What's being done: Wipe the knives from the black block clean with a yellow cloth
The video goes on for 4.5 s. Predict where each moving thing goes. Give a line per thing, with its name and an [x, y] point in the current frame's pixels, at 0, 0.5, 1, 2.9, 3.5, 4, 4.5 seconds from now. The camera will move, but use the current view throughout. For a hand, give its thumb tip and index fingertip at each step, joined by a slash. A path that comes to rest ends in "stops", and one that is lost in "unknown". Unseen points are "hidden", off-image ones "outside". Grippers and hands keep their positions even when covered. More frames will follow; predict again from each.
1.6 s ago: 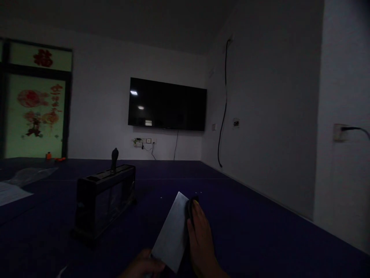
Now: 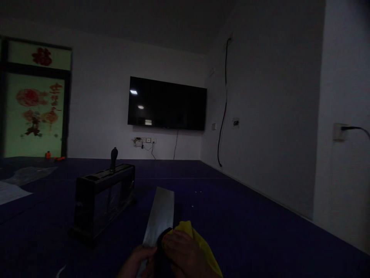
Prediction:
yellow cloth with dark edge: [187, 240] [188, 239] [186, 237] [183, 237] [183, 235] [182, 237] [189, 228]
left hand: [157, 243]/[149, 271] [163, 249]/[156, 266] [160, 250]/[152, 274] [158, 247]/outside [162, 254]/[157, 272] [161, 248]/[148, 275] unknown
right hand: [168, 258]/[156, 251] [170, 252]/[161, 233] [171, 252]/[158, 234] [167, 255]/[155, 237] [174, 249]/[161, 227] [166, 255]/[154, 237] [179, 237]/[173, 215]

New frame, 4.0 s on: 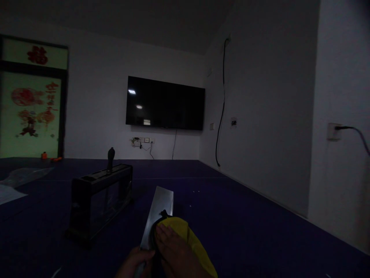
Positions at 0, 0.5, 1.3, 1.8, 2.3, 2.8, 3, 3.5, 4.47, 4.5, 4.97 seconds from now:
steel cleaver knife: [156, 223] hidden hidden hidden hidden [167, 233] [166, 232] [164, 230] [166, 233] [166, 233] [165, 230]
yellow cloth with dark edge: [179, 237] [186, 228] [183, 233] [188, 228] [183, 233] [188, 226] [189, 226] [185, 231] [189, 227] [189, 227] [187, 230]
right hand: [164, 256]/[152, 238] [177, 237]/[171, 216] [174, 245]/[164, 223] [177, 234]/[173, 213] [172, 245]/[162, 224] [179, 230]/[179, 209] [178, 231]/[177, 210] [173, 241]/[168, 219] [178, 232]/[177, 211] [178, 232]/[176, 212] [173, 238]/[170, 217]

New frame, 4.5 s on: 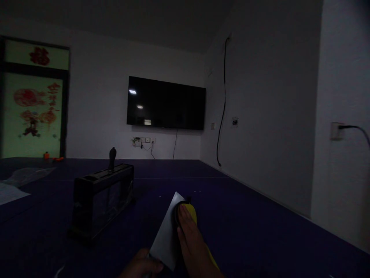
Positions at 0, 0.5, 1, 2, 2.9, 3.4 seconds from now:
yellow cloth with dark edge: [190, 226] [188, 229] [194, 223] [189, 226] [183, 235] [181, 240]
left hand: [160, 266]/[157, 269] [161, 259]/[159, 265] [159, 275]/[158, 273] [160, 264]/[160, 267] [165, 241]/[166, 253] [161, 262]/[156, 263]
right hand: [179, 231]/[177, 211] [175, 237]/[172, 216] [186, 226]/[187, 206] [175, 236]/[171, 215] [167, 258]/[153, 235] [159, 267]/[148, 250]

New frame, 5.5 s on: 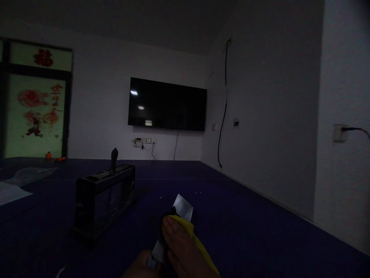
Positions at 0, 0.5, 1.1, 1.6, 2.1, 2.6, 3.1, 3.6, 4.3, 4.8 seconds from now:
right hand: [172, 255]/[157, 231] [160, 268]/[150, 242] [171, 254]/[156, 232] [173, 253]/[160, 228] [165, 260]/[152, 237] [173, 250]/[157, 231] [172, 251]/[159, 227] [172, 255]/[155, 233] [172, 253]/[156, 233] [173, 250]/[159, 228]

